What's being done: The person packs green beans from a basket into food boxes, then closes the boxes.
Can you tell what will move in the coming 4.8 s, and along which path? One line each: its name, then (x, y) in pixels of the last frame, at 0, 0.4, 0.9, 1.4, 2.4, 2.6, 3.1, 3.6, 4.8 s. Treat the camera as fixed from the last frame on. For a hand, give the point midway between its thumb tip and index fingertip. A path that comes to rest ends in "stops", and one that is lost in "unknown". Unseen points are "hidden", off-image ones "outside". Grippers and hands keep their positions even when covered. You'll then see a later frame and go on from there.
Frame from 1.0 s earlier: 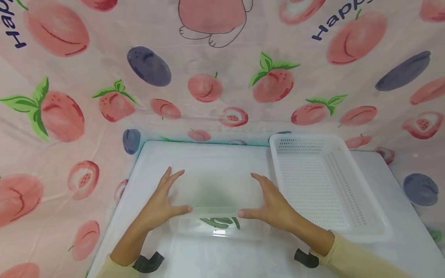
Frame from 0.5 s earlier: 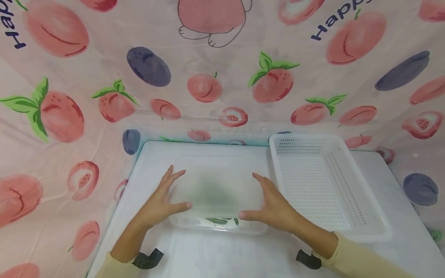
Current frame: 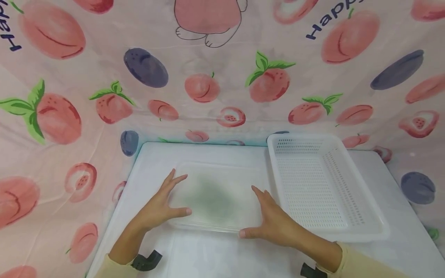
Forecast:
right hand: (247, 207) (248, 201) (250, 203) (250, 204) (244, 198) (243, 204) (241, 205) (240, 206) (242, 184)

